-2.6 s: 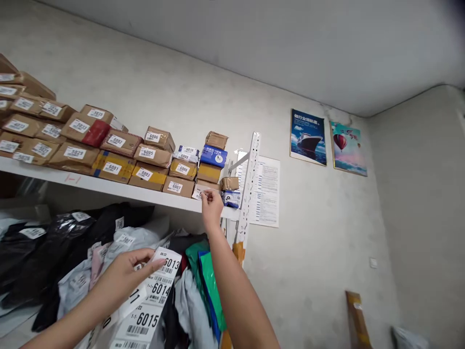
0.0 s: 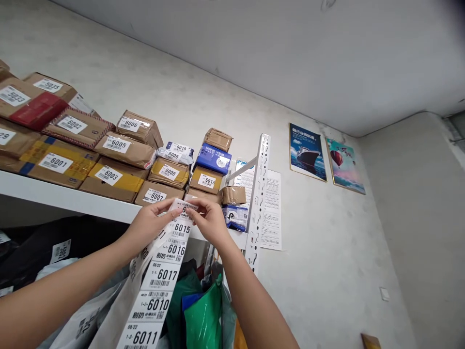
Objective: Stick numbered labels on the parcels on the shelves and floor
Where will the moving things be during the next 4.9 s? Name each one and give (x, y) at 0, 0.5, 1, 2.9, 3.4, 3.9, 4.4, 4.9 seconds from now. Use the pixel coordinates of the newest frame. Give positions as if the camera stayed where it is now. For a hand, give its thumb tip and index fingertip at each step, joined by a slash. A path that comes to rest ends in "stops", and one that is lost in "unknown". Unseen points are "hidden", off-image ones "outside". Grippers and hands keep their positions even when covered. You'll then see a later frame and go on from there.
long strip of numbered labels: (163, 276) (184, 263) (148, 271) (171, 252) (154, 253) (181, 292) (208, 309) (216, 311)
white label 6014: (184, 208) (184, 194) (210, 156) (207, 157) stops
white label 6015: (179, 230) (185, 210) (165, 209) (213, 136) stops
white label 6016: (172, 251) (184, 230) (161, 230) (181, 205) (165, 203) (197, 243) (223, 249) (240, 215)
white label 6017: (163, 275) (183, 254) (155, 255) (178, 226) (162, 223) (190, 265) (219, 270) (228, 251)
white label 6010: (153, 305) (185, 277) (147, 283) (174, 250) (157, 247) (184, 291) (212, 300) (225, 275)
white label 6011: (142, 337) (184, 302) (138, 315) (169, 274) (152, 270) (176, 320) (208, 334) (220, 301)
left hand: (184, 207)/(182, 208) (191, 199)/(185, 205) (164, 208)/(159, 218) (175, 211)/(173, 217) (158, 211)/(157, 215) unknown
right hand: (184, 209)/(183, 205) (192, 188)/(189, 190) (214, 156)/(216, 150) (222, 133)/(217, 132) (218, 140)/(216, 132) (189, 244)/(187, 235) (230, 243)/(227, 244) (239, 215)/(242, 207)

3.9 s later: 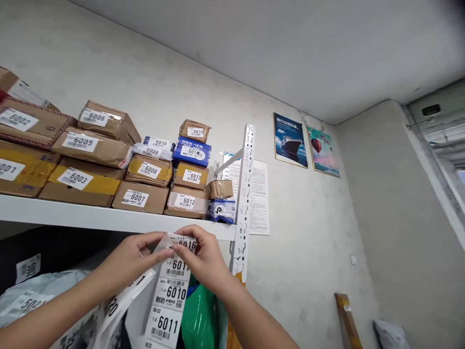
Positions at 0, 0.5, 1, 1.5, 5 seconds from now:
long strip of numbered labels: (169, 296) (199, 306) (208, 306) (203, 297) outside
white label 6016: (183, 243) (211, 245) (227, 209) stops
white label 6017: (177, 267) (207, 266) (216, 246) (209, 230) (223, 187)
white label 6010: (172, 294) (203, 296) (215, 270) (210, 252) outside
white label 6011: (164, 326) (200, 330) (211, 296) (207, 273) outside
white label 6012: hidden hidden (207, 328) (204, 297) hidden
white label 6013: hidden hidden outside (200, 323) hidden
right hand: (175, 246)/(173, 237) (218, 238)/(215, 239) (227, 209)/(229, 201) (215, 230)/(215, 227) outside

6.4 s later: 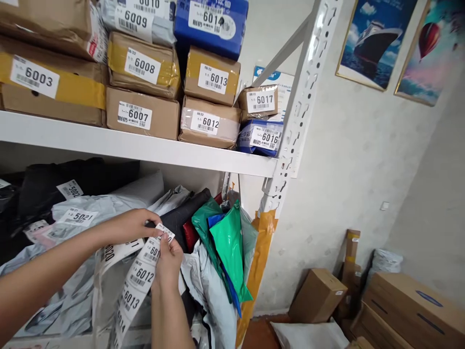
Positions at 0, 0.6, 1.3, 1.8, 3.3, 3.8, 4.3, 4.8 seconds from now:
long strip of numbered labels: (138, 286) (128, 296) outside (134, 342) (162, 311) (173, 347) (181, 342) (168, 335)
white label 6011: (152, 252) hidden hidden (159, 264) (189, 237) hidden hidden hidden
white label 6012: (143, 275) (145, 272) (147, 282) (149, 291) hidden (187, 296) (201, 285) (187, 270)
white label 6013: (131, 301) (131, 293) (137, 307) (142, 320) hidden (179, 319) (194, 308) (177, 294)
left hand: (164, 229)/(157, 233) (167, 219)/(165, 226) (167, 222)/(164, 222) (189, 220)/(189, 221) (191, 230)/(194, 227) (200, 258)/(199, 252) (196, 250)/(197, 245) (201, 247)/(198, 251)
right hand: (165, 231)/(158, 232) (159, 234)/(162, 234) (161, 248)/(156, 257) (163, 268)/(159, 265) (186, 250)/(181, 254) (193, 302)/(191, 291) (206, 289)/(205, 277) (190, 274)/(188, 267)

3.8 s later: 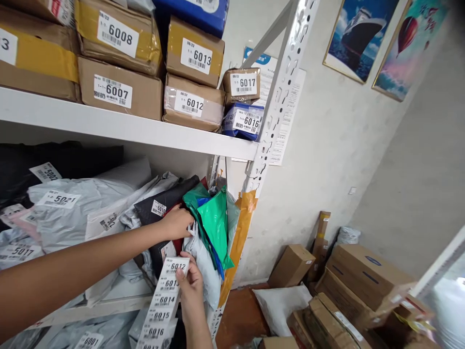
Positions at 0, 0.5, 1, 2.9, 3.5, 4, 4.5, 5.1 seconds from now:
long strip of numbered labels: (164, 305) (171, 302) (160, 297) hidden (157, 299) (181, 304) (192, 297) (177, 291)
white label 6012: (176, 267) (189, 258) (176, 249) (178, 246) stops
white label 6013: (169, 285) (182, 276) (167, 266) hidden hidden (208, 250) (215, 250) (187, 250)
left hand: (188, 236)/(187, 232) (184, 230)/(185, 226) (189, 227)/(186, 231) (182, 237)/(178, 235) (181, 234)/(182, 230) (184, 243)/(193, 213) (192, 219)/(187, 221) (187, 223)/(192, 226)
right hand: (181, 270)/(180, 263) (193, 260)/(192, 252) (179, 249)/(176, 244) unknown

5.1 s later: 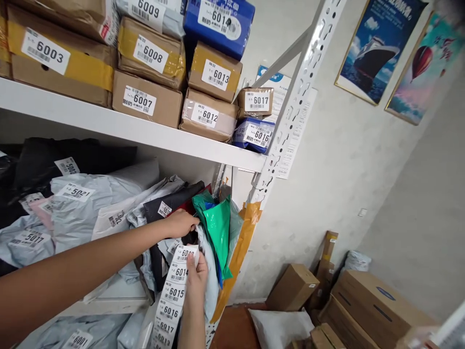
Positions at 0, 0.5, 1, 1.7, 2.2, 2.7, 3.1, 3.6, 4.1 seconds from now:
long strip of numbered labels: (173, 296) (158, 285) (162, 286) (185, 313) (182, 320) (182, 305) (177, 298) (176, 277) (186, 293)
white label 6013: (187, 254) (189, 233) hidden hidden (181, 218) hidden hidden hidden hidden
left hand: (189, 227)/(194, 230) (193, 238)/(191, 233) (188, 227)/(191, 231) (203, 227)/(200, 224) (197, 268)/(191, 275) (195, 225)/(201, 221) (195, 228)/(200, 222) (200, 231)/(195, 233) (195, 229)/(197, 215)
right hand: (190, 252)/(188, 248) (191, 236)/(189, 236) (189, 233)/(183, 237) (204, 276)/(202, 270) (204, 281)/(199, 272) (204, 253)/(198, 254) (192, 246)/(189, 245) (201, 231)/(194, 242) (202, 247)/(194, 256)

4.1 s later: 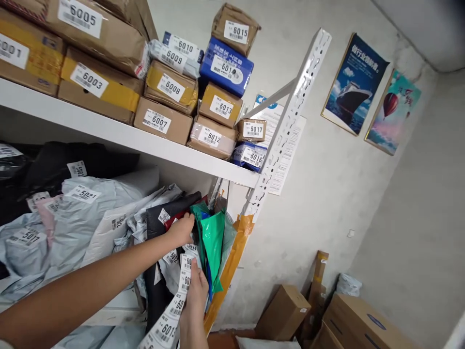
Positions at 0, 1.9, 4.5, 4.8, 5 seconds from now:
long strip of numbered labels: (177, 302) (205, 293) hidden (198, 269) (193, 270)
dark green mailer bag: (198, 213) (193, 241) hidden (196, 212) (196, 212)
blue mailer bag: (207, 271) (208, 237) hidden hidden (196, 228)
left hand: (190, 238)/(193, 224) (208, 222)/(209, 218) unknown
right hand: (196, 256)/(188, 264) (222, 253)/(214, 251) unknown

